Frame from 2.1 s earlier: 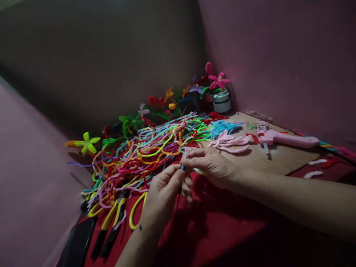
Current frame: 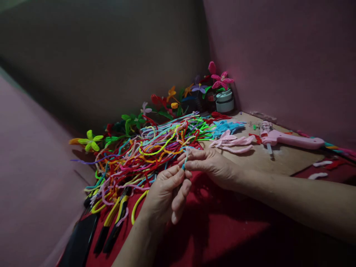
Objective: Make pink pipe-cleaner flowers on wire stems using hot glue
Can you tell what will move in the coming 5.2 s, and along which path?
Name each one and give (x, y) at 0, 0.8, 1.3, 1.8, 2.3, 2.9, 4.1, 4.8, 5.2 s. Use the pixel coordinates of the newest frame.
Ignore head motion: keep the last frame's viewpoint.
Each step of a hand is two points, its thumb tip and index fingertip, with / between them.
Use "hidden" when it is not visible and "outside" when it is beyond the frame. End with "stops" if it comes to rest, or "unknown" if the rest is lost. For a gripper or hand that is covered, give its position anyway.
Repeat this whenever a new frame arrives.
left hand: (187, 171)/(191, 177) (187, 171)/(191, 177) (183, 169)/(184, 173) (186, 170)/(187, 177) (185, 171)/(187, 169) (186, 171)/(189, 175) (184, 171)/(189, 175) (182, 172)/(186, 177) (179, 171)/(184, 176)
right hand: (187, 166)/(187, 174) (186, 167)/(183, 171) (184, 166)/(180, 171) (185, 172)/(179, 168) (186, 166)/(181, 167) (188, 169)/(185, 170) (187, 163)/(185, 167) (187, 163)/(178, 161) (188, 163)/(182, 162)

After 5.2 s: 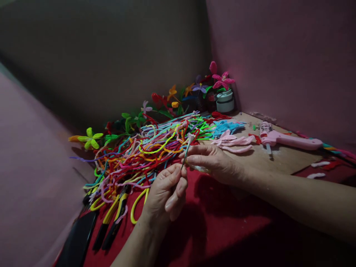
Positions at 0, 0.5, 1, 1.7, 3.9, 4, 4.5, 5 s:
wire stem with pale pink stamens: (183, 165) (183, 168) (176, 168) (183, 182) (183, 197) (182, 196) (185, 179) (184, 174)
yellow and white tape roll: (200, 168) (198, 170) (199, 167) (201, 178) (204, 176) (203, 176) (202, 175) (200, 175)
scissors with red and yellow handles: (142, 200) (142, 200) (142, 200) (142, 200) hidden (150, 259) (171, 234) (171, 226)
left hand: (180, 169)/(185, 174) (181, 169)/(189, 176) (178, 167)/(184, 170) (185, 182)/(188, 185) unknown
right hand: (188, 161)/(183, 160) (185, 159)/(185, 165) (186, 159)/(183, 164) (188, 174)/(191, 180) (191, 175)/(192, 182) (191, 175)/(192, 181) (189, 174)/(191, 180) (189, 174)/(189, 179)

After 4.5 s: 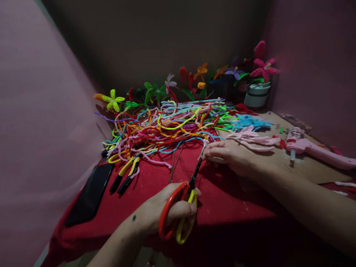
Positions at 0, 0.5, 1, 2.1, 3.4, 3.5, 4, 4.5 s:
wire stem with pale pink stamens: (200, 159) (201, 154) (198, 153) (197, 152) (194, 167) (194, 169) (199, 165) (200, 161)
scissors with red and yellow handles: (186, 197) (187, 191) (185, 184) hidden (140, 178) stops
left hand: (195, 211)/(201, 213) (198, 204)/(202, 195) (198, 194)/(200, 191) unknown
right hand: (206, 155)/(205, 160) (206, 155)/(204, 159) (207, 153)/(204, 157) (205, 155)/(200, 161) (209, 148)/(204, 151) (208, 149)/(203, 152) (207, 151)/(202, 156) (204, 148)/(204, 157)

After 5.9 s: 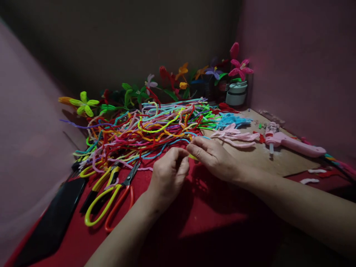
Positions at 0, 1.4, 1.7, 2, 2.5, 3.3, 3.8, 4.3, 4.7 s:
wire stem with pale pink stamens: hidden (179, 157) (180, 113) (200, 141) (201, 148) (186, 139) (187, 139) (181, 131) (185, 134)
yellow and white tape roll: (196, 156) (234, 166) (238, 164) stops
pink pipe-cleaner petal: hidden hidden hidden hidden hidden hidden hidden (203, 134) (212, 141)
left hand: (186, 158)/(187, 159) (179, 161)/(175, 169) (183, 118)/(182, 121) (203, 139)/(202, 142) (206, 144)/(204, 145) (194, 141)/(190, 139) (196, 143)/(191, 142) (192, 138)/(186, 136) (195, 142)/(188, 140)
right hand: (187, 147)/(194, 158) (230, 161)/(226, 159) (223, 183)/(223, 187) (214, 154)/(210, 157) (201, 129)/(204, 138) (251, 90)/(242, 92) (222, 132)/(224, 133) (214, 133)/(206, 135) (207, 146)/(201, 138)

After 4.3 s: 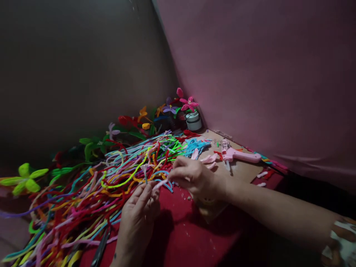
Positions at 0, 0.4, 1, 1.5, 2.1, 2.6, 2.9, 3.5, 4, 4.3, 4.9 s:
wire stem with pale pink stamens: (147, 183) (152, 183) (157, 184) (163, 189) (162, 194) (169, 191) (169, 192) (169, 192) (151, 198) (153, 196) (143, 197)
pink pipe-cleaner petal: (166, 182) (176, 185) (173, 179) (171, 185) (173, 195) (174, 188) (173, 188) (176, 188) (167, 182) (169, 181) (160, 176)
left hand: (157, 188)/(154, 184) (162, 190)/(157, 188) (162, 187)/(165, 190) (169, 195)/(171, 199) (172, 197)/(176, 197) (169, 197)/(175, 196) (168, 197)/(173, 195) (170, 196)/(176, 203) (163, 196)/(160, 197) (163, 196)/(161, 195) (155, 192)/(154, 190)
right hand: (175, 178)/(169, 180) (172, 192)/(164, 187) (176, 172)/(173, 175) (171, 185)/(170, 185) (174, 193)/(171, 201) (174, 188)/(173, 189) (174, 188)/(172, 190) (175, 191)/(172, 193) (209, 152)/(201, 145) (239, 156)/(231, 146) (234, 165)/(236, 172)

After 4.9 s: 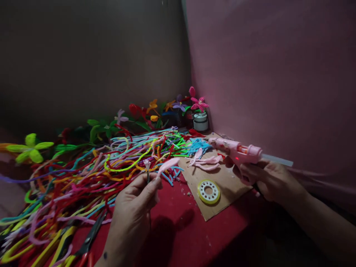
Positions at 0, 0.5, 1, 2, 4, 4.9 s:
wire stem with pale pink stamens: (149, 182) (119, 178) (130, 178) stops
pink pipe-cleaner petal: (166, 165) (136, 160) (146, 161) stops
pink hot glue gun: (239, 154) (176, 152) (184, 165) (185, 170) (184, 174) hidden
left hand: (161, 179)/(159, 178) (132, 171)/(133, 171) (143, 173)/(143, 174) (144, 173)/(144, 176) stops
right hand: (241, 166)/(241, 173) (182, 165)/(180, 170) (187, 181)/(181, 184) (190, 186)/(182, 180) (192, 190)/(189, 190) unknown

